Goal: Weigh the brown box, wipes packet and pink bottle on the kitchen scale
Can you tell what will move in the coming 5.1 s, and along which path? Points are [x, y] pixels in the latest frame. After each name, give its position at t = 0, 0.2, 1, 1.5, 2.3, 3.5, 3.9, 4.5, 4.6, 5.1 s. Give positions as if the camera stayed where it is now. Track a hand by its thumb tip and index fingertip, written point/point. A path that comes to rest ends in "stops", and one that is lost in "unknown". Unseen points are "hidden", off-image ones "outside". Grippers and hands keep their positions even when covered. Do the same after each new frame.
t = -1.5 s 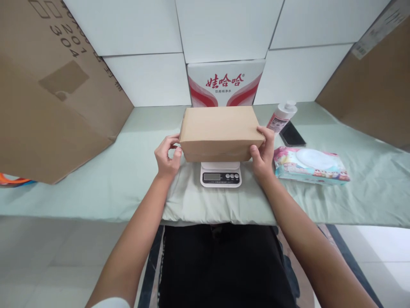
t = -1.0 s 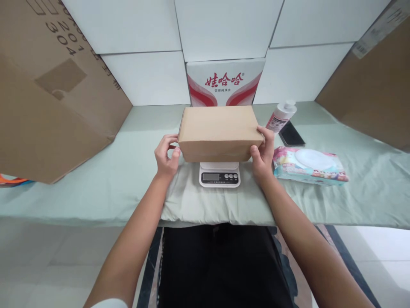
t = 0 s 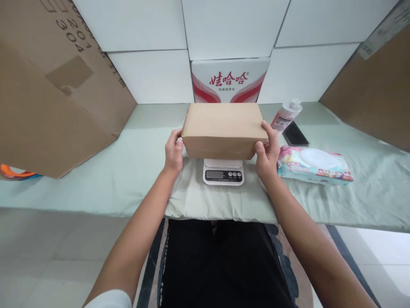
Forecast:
brown cardboard box: [224, 131] [185, 116] [136, 131] stops
pink and white bottle: [286, 116] [286, 116] [286, 116] [265, 112] [231, 127] [285, 118] stops
colorful wet wipes packet: [315, 164] [315, 164] [315, 164] [315, 164] [315, 164] [315, 164] [318, 167] [249, 138] [229, 138] [226, 142]
left hand: [180, 140]/[187, 133] [138, 129]/[152, 125] [166, 138]/[167, 133] [199, 147]/[201, 149] [201, 149]/[202, 151] [203, 144]/[204, 146] [305, 186]/[294, 143] [245, 157]/[231, 119] [226, 153]/[212, 120] [211, 151]/[204, 125]
right hand: [258, 142]/[261, 122] [218, 126]/[222, 107] unknown

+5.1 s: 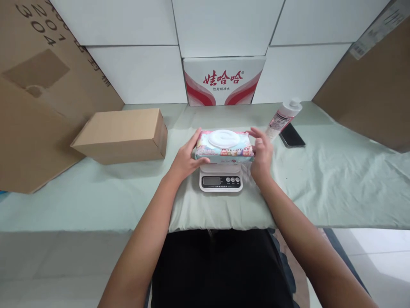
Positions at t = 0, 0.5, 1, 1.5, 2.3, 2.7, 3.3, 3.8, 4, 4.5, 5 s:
pink and white bottle: [282, 120] [282, 120] [282, 120] [282, 120] [282, 120] [282, 120] [282, 122] [275, 109] [245, 117] [225, 128] [224, 129]
colorful wet wipes packet: [224, 146] [224, 146] [224, 146] [224, 146] [271, 155] [321, 173] stops
left hand: [207, 158]/[199, 127] [174, 132]/[179, 142] [185, 137]/[169, 153] [187, 142]/[189, 143] [251, 182]/[239, 138] [313, 184]/[303, 154] [284, 273]/[275, 271] [285, 248]/[266, 238] [284, 248]/[266, 239] [282, 246]/[266, 240] [254, 300]/[248, 292]
right hand: [259, 137]/[251, 130] [291, 129]/[282, 136] [295, 136]/[298, 148] [287, 131]/[280, 130] [292, 175]/[294, 137] [338, 184]/[348, 156] [273, 129]/[284, 119] [256, 127]/[269, 117] [231, 137]/[239, 124] [223, 148]/[230, 127] [225, 149]/[231, 125]

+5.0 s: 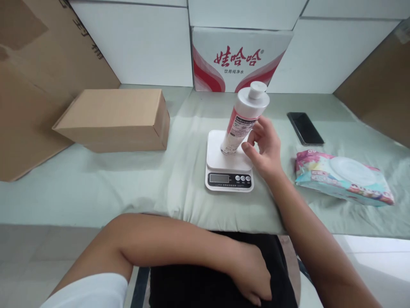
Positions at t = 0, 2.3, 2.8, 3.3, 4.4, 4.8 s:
brown cardboard box: [113, 120] [113, 120] [122, 119] [250, 94] [241, 128] [239, 128]
pink and white bottle: [244, 118] [357, 113] stops
left hand: [257, 302]/[251, 294] [263, 240]/[254, 236] [52, 120]/[71, 118] [182, 132]/[192, 114] [174, 137]/[178, 116] [147, 122]/[157, 105]
right hand: [241, 144]/[249, 115] [258, 125]/[278, 99] [132, 135]/[162, 112] [269, 146]/[322, 104] [299, 148]/[306, 122] [322, 140]/[315, 125]

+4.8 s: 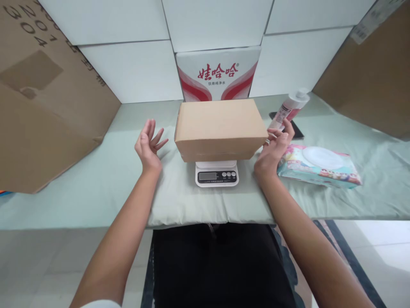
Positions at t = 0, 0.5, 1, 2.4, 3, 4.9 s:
brown cardboard box: [220, 130] [220, 130] [220, 130] [131, 130] [125, 123] [119, 126]
left hand: [141, 133]/[149, 119] [141, 132]/[151, 120] [156, 135]/[167, 127] unknown
right hand: [286, 133]/[283, 121] [292, 129]/[282, 124] [285, 131]/[277, 121] [164, 144]/[169, 125] [396, 214]/outside unknown

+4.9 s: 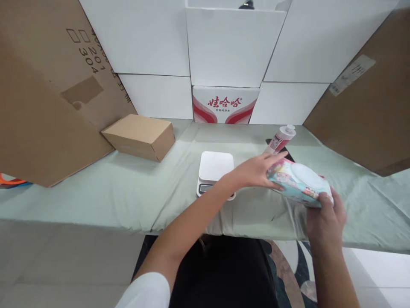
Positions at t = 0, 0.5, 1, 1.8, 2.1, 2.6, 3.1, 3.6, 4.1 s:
colorful wet wipes packet: [300, 183] [216, 159] stops
left hand: [284, 191]/[288, 153] [202, 171]/[197, 145] [202, 169]/[200, 144] [180, 147]/[179, 158] [181, 155]/[169, 162] [181, 160]/[169, 163] [181, 160]/[169, 163] [182, 159]/[169, 163] [187, 155]/[183, 159]

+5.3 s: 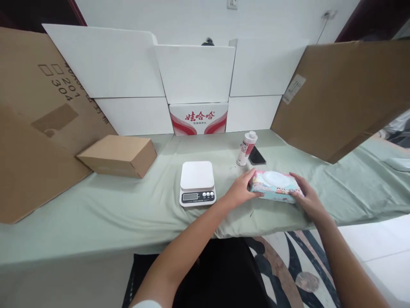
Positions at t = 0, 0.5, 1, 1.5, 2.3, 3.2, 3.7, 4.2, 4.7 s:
pink and white bottle: [247, 148] [247, 148] [226, 149] [201, 150] [207, 151] [207, 151] [204, 152] [249, 140] hidden
left hand: [267, 198]/[257, 168] [267, 242]/[271, 247] [231, 258]/[230, 254] [229, 256]/[229, 257] [228, 251]/[225, 251] stops
right hand: [289, 188]/[290, 174] [247, 149]/[255, 144] unknown

